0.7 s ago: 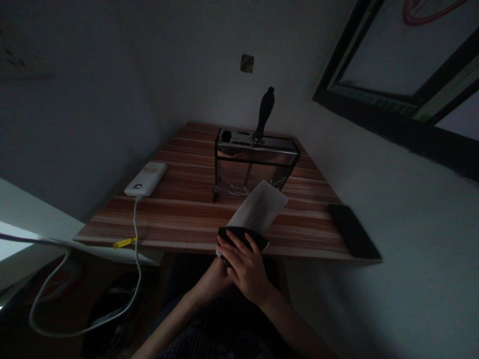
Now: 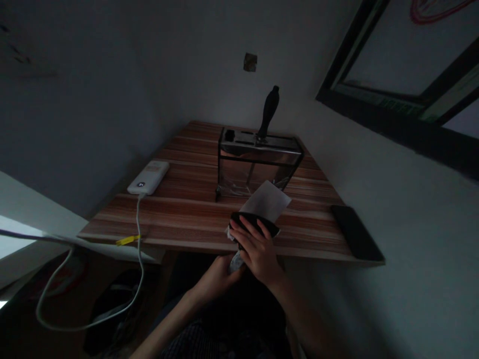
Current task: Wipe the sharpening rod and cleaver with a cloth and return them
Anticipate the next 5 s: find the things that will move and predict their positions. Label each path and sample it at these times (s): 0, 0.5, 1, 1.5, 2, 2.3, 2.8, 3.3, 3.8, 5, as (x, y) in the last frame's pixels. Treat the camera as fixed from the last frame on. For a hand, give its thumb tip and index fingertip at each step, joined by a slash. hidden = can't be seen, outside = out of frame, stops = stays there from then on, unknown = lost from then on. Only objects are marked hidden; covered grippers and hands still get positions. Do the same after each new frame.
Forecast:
steel cleaver: (262, 206) (248, 223) (251, 221) (244, 224) (258, 212) (260, 212) (263, 205) (249, 224) (252, 222) (261, 211)
black cloth with white edge: (255, 225) (277, 194) (281, 191) (262, 213) (243, 241) (245, 239) (257, 222) (279, 192) (280, 192) (243, 238)
left hand: (243, 268)/(244, 270) (244, 268)/(239, 274) (244, 269)/(238, 274) (245, 268)/(245, 270) (241, 269)/(244, 247) (241, 270)/(244, 249) (243, 268)/(244, 270) (244, 268)/(241, 274) (243, 269)/(240, 274) (240, 270)/(245, 249)
right hand: (240, 247)/(228, 232) (262, 206)/(252, 193) (269, 198)/(262, 186) (248, 229)/(237, 216) (230, 264)/(216, 251) (232, 263)/(218, 249) (244, 244)/(230, 227) (263, 204)/(254, 189) (268, 199)/(266, 179) (227, 264)/(217, 241)

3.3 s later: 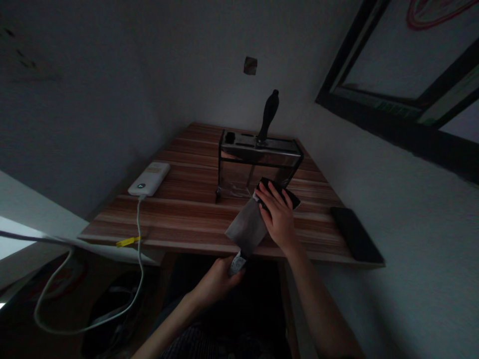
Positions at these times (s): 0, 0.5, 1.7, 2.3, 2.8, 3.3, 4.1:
steel cleaver: (249, 225) (252, 223) (261, 212) (263, 200) (248, 228) (253, 224) hidden
black cloth with white edge: (278, 193) (279, 194) (243, 240) (261, 216) (274, 198) (277, 195) (297, 203)
left hand: (244, 270)/(241, 275) (243, 270)/(240, 276) (240, 271)/(245, 250) (244, 270)/(245, 270) (244, 270)/(242, 274) (244, 270)/(241, 276) unknown
right hand: (263, 206)/(254, 191) (268, 201)/(266, 181) (227, 266)/(217, 243) (245, 234)/(238, 211) (257, 211)/(256, 190) (271, 200)/(273, 178) (296, 199)/(294, 193)

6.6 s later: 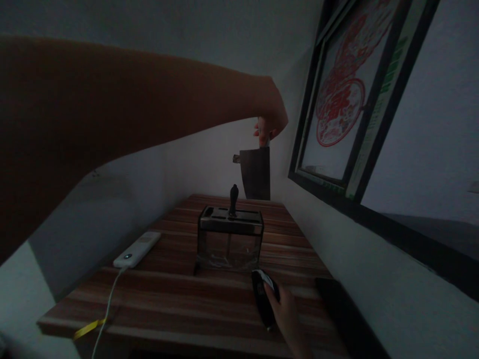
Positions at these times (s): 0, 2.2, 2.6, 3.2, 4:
steel cleaver: (257, 168) hidden hidden (245, 239) (252, 213)
right hand: (266, 284)/(264, 279) (264, 284)/(262, 278) (263, 286)/(261, 279) (263, 287)/(261, 278) (270, 312)/(265, 278)

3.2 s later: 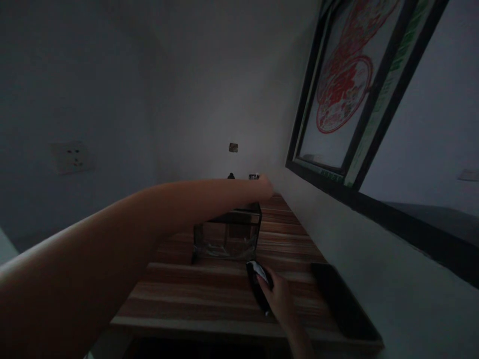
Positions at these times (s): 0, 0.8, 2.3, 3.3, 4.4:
steel cleaver: (242, 228) (248, 202) stops
black cloth with white edge: (260, 284) (263, 289) (281, 292) (286, 296) (286, 295)
metal knife holder: (228, 230) (228, 230) (228, 230) (228, 230) (219, 226)
left hand: (258, 197)/(264, 201) (266, 274)/(275, 267) (264, 302)/(274, 294) (269, 319)/(281, 300) (191, 225)/(199, 207)
right hand: (259, 275)/(258, 266) (266, 297)/(261, 266) (297, 302)/(288, 287) (297, 296)/(292, 283) (249, 229)/(250, 212)

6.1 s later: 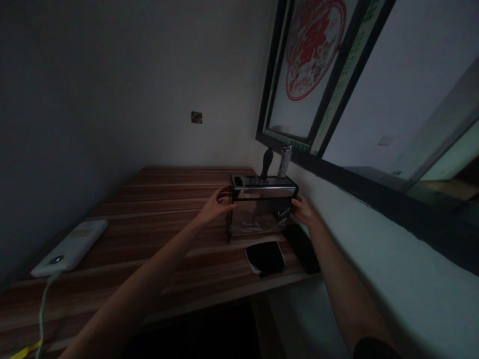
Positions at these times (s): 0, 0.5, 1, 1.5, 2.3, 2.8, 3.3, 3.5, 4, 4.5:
left hand: (236, 205)/(231, 187) (235, 208)/(231, 187) (235, 208)/(231, 188) (233, 210)/(229, 188) (202, 215)/(203, 214) (183, 223)/(193, 225) stops
right hand: (290, 200)/(286, 193) (287, 202)/(285, 196) (287, 202)/(283, 197) (295, 207)/(292, 202) (236, 245)/(232, 242) (180, 224)/(177, 234) (182, 220)/(175, 227) stops

